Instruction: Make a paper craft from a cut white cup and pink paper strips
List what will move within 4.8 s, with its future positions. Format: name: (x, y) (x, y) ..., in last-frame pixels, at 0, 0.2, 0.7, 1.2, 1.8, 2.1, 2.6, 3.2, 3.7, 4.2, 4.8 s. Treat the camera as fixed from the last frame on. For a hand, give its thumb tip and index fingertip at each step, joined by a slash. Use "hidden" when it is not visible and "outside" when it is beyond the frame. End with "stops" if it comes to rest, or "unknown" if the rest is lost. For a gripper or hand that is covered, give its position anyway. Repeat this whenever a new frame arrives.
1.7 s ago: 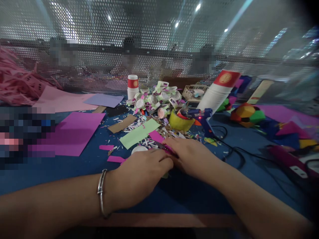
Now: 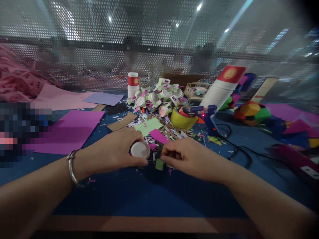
cut white paper cup base: (140, 151) (143, 143) (149, 145) (148, 134) (143, 135) (139, 136) (138, 137) (140, 135) (136, 128) (142, 129) (145, 127)
blue hot glue gun: (206, 114) (206, 114) (206, 114) (206, 114) (206, 114) (206, 114) (206, 114) (206, 114) (206, 114) (206, 112) (222, 99)
left hand: (148, 163)/(143, 149) (152, 156)/(149, 139) (158, 153)/(154, 137) (155, 137)/(152, 135) (152, 126)/(149, 128) (154, 126)/(148, 129) (148, 127)/(151, 124) (149, 126)/(147, 124) (140, 130)/(143, 123) (152, 136)/(150, 121) (152, 133)/(151, 123)
right hand: (164, 158)/(167, 165) (163, 154)/(165, 159) (163, 148)/(162, 152) (164, 162)/(161, 163) (166, 161)/(166, 161) (166, 161)/(166, 162) (167, 161)/(166, 162) (168, 149)/(168, 150) (211, 103)/(216, 101) (198, 119)/(205, 116) (206, 110)/(216, 118)

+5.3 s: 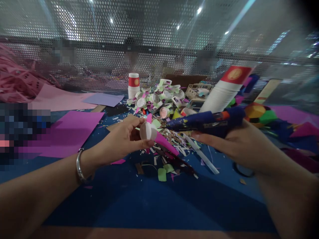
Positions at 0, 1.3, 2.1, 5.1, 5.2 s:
blue hot glue gun: (212, 123) (207, 126) (208, 126) hidden (207, 127)
left hand: (156, 142)/(154, 130) (154, 149)/(153, 128) (156, 150)/(156, 131) (158, 144)/(158, 135) (157, 144)/(158, 138)
right hand: (196, 133)/(195, 136) (193, 135)/(187, 133) (192, 134)/(188, 130) unknown

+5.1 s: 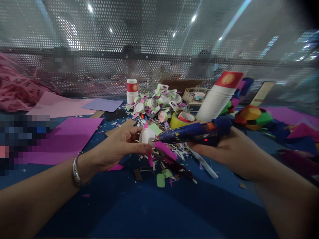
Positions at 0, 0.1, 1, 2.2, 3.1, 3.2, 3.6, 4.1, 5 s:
cut white paper cup base: (147, 138) (147, 139) (145, 132) (147, 136) (149, 141) (150, 141) (153, 146) stops
blue hot glue gun: hidden (201, 132) (218, 111) (204, 120) stops
small light green paper piece: (167, 173) (167, 173) (167, 173) (167, 173) hidden hidden hidden (159, 148) (159, 147)
left hand: (155, 149)/(155, 140) (154, 150)/(155, 143) (151, 137)/(148, 138) (155, 143)/(153, 140) (156, 148)/(157, 145) (158, 149)/(158, 146) (162, 155)/(159, 153) stops

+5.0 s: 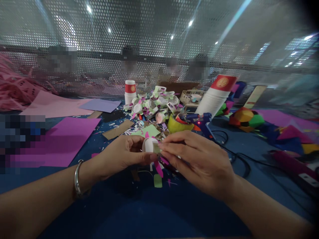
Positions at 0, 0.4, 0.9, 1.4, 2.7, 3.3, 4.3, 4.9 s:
cut white paper cup base: (150, 147) (145, 139) (146, 138) (145, 136) (142, 132) (143, 133) hidden (154, 156)
small light green paper piece: (157, 148) (157, 141) (158, 140) (154, 138) (149, 133) (151, 135) hidden hidden
small light green paper piece: (158, 181) (158, 181) (158, 181) (158, 181) (158, 181) (156, 171) (170, 144) (164, 152)
left hand: (159, 157)/(156, 153) (153, 151)/(150, 140) (154, 149)/(147, 137) (153, 145)/(148, 136) (149, 140)/(145, 132) (148, 142)/(146, 135) unknown
right hand: (167, 154)/(160, 148) (166, 150)/(163, 146) (163, 152)/(159, 151) (167, 143)/(169, 146) (160, 177)/(156, 179) (158, 169)/(166, 175) (169, 141)/(172, 142) (163, 147)/(167, 151)

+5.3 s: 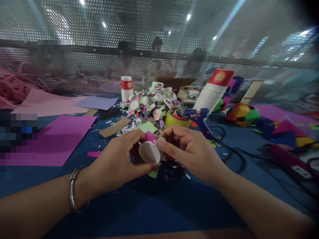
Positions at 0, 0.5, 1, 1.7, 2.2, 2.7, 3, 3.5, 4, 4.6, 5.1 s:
cut white paper cup base: (150, 153) (151, 153) (150, 149) (151, 139) (143, 129) (141, 127) (141, 128) (144, 132) (142, 130) (143, 135) (143, 135)
blue hot glue gun: (198, 116) (198, 116) (198, 116) (198, 116) (198, 116) (198, 115) (199, 113) (204, 112) (204, 129) (196, 134) (195, 135)
left hand: (157, 165)/(150, 149) (157, 164)/(152, 144) (144, 155)/(160, 133) (148, 142)/(148, 140) (139, 129)/(137, 128) (138, 131)/(132, 126) (138, 131)/(132, 126) (139, 135)/(136, 128) (138, 133)/(136, 127) (137, 136)/(140, 132) (135, 137)/(139, 133)
right hand: (156, 145)/(160, 145) (156, 143)/(161, 150) (155, 147)/(158, 148) (160, 142)/(161, 141) (204, 104)/(206, 104) (190, 119)/(195, 116) (190, 121)/(197, 122) (187, 119)/(187, 112) (178, 136)/(177, 122) (177, 142)/(183, 142) (179, 145)/(180, 143)

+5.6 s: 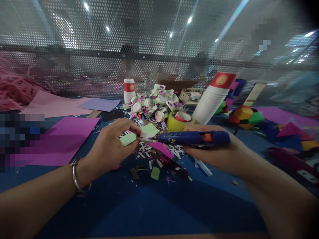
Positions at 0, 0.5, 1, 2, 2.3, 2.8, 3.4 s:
cut white paper cup base: (146, 137) (146, 138) (145, 136) (146, 136) (145, 136) (145, 136) (145, 130)
blue hot glue gun: (197, 139) (195, 139) (199, 135) (199, 135) (199, 136) (197, 135) (212, 114)
left hand: (138, 138)/(141, 135) (137, 139)/(141, 135) (140, 136)/(140, 133) (142, 135)/(140, 133) (142, 136)/(140, 133) (142, 136)/(139, 133) (141, 133)/(136, 129)
right hand: (182, 147)/(178, 140) (184, 148)/(191, 150) (182, 143)/(189, 145) (184, 143)/(188, 145) (184, 145)/(186, 145) (185, 143)/(187, 144) (197, 121)/(200, 115)

